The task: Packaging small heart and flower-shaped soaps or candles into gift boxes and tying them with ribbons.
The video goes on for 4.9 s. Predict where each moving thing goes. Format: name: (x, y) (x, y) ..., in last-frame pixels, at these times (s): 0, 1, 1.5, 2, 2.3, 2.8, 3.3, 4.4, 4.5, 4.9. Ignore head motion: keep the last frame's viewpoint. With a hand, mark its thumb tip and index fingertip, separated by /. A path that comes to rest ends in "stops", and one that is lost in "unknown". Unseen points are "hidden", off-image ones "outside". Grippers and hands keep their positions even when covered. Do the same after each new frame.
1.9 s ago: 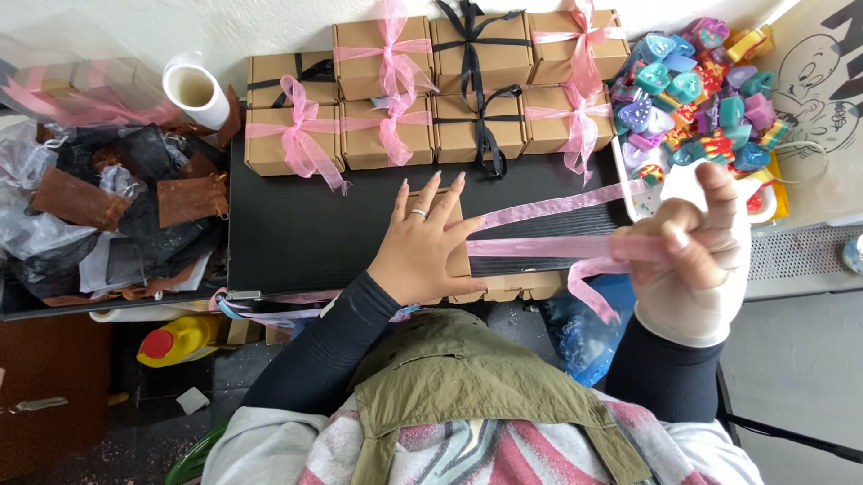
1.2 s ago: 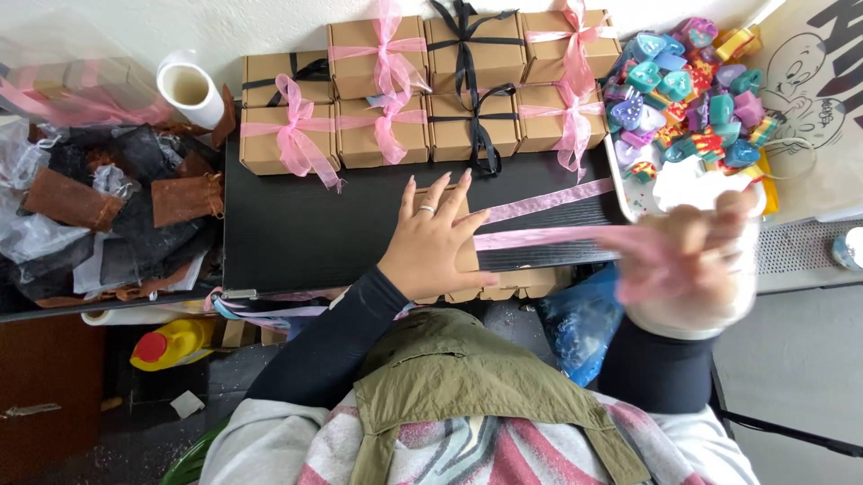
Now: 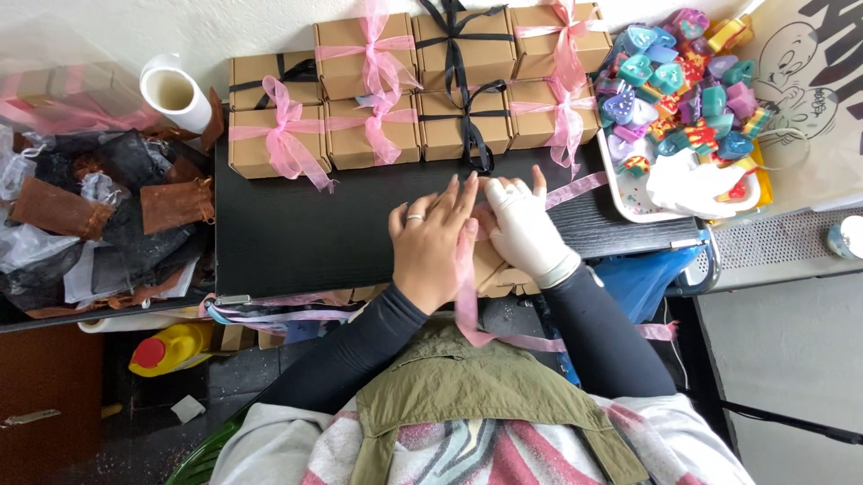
small cardboard gift box: (485, 242) (489, 251) (512, 266) (569, 240) (568, 227) (485, 248) (472, 241) stops
sheer pink ribbon: (468, 256) (481, 255) (498, 272) (536, 248) (536, 242) (485, 261) (473, 250) (494, 254) (479, 246) (463, 237)
left hand: (471, 222)/(471, 174) (448, 246)/(461, 202) (442, 249)/(450, 221) (463, 306)/(477, 305) (491, 297)/(500, 297) (423, 238)/(444, 219) (455, 250)/(431, 200) (501, 307)/(496, 272) (463, 257)/(467, 227) (384, 167)/(378, 151)
right hand: (489, 212)/(483, 178) (515, 267)/(530, 291) (556, 273)/(544, 283) (571, 254)/(531, 240) (573, 244)/(519, 216) (528, 262)/(515, 266) (508, 253)/(544, 266) (507, 223)/(503, 243) (509, 222)/(510, 244) (509, 223)/(517, 250)

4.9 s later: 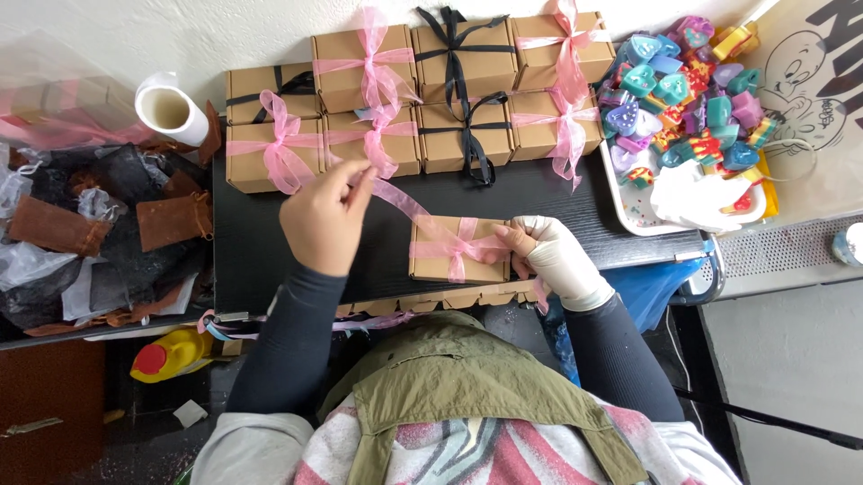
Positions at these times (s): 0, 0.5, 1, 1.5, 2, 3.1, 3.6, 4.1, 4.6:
sheer pink ribbon: (454, 244) (460, 244) (472, 238) (466, 231) (468, 238) (459, 252) (474, 248) (469, 257) (462, 260)
left hand: (375, 176)/(369, 161) (461, 254)/(450, 243) (473, 254)/(461, 261) (465, 244)/(458, 250) (463, 236)/(451, 241) (438, 276)/(421, 275) (428, 265)/(412, 270) (430, 303)/(427, 303) (431, 299)/(451, 292)
right hand: (501, 229)/(509, 255) (503, 234)/(520, 259) (499, 181)/(524, 182) (470, 272)/(475, 245) (524, 334)/(527, 325) (482, 246)/(495, 228) (507, 241)/(498, 231) (491, 283)/(479, 255) (509, 269)/(478, 255)

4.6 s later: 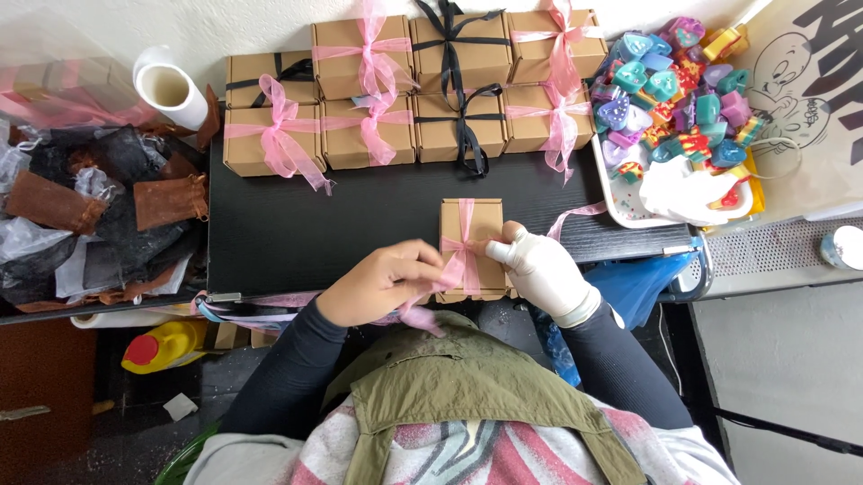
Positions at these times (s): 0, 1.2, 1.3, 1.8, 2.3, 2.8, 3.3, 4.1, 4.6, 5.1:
small cardboard gift box: (473, 245) (473, 245) (473, 245) (473, 245) (473, 245) (473, 245) (471, 248) (465, 243) (305, 163) (272, 67)
sheer pink ribbon: (462, 252) (477, 246) (481, 244) (472, 246) (476, 253) (482, 249) (476, 251) (473, 240) (318, 141) (287, 40)
left hand: (431, 290)/(451, 283) (472, 250)/(460, 238) (473, 250)/(470, 226) (480, 254)/(454, 177) (469, 251)/(479, 248) (480, 256)/(468, 208) (444, 249)/(405, 189) (487, 313)/(448, 231) (363, 196)/(270, 145) (327, 87)/(272, 44)
right hand: (509, 263)/(478, 249) (520, 236)/(529, 256) (527, 249)/(535, 270) (470, 248)/(466, 243) (494, 262)/(502, 255) (481, 262)/(486, 233) (509, 241)/(518, 244) (472, 282)/(503, 218) (501, 244)/(527, 194) (497, 253)/(513, 204)

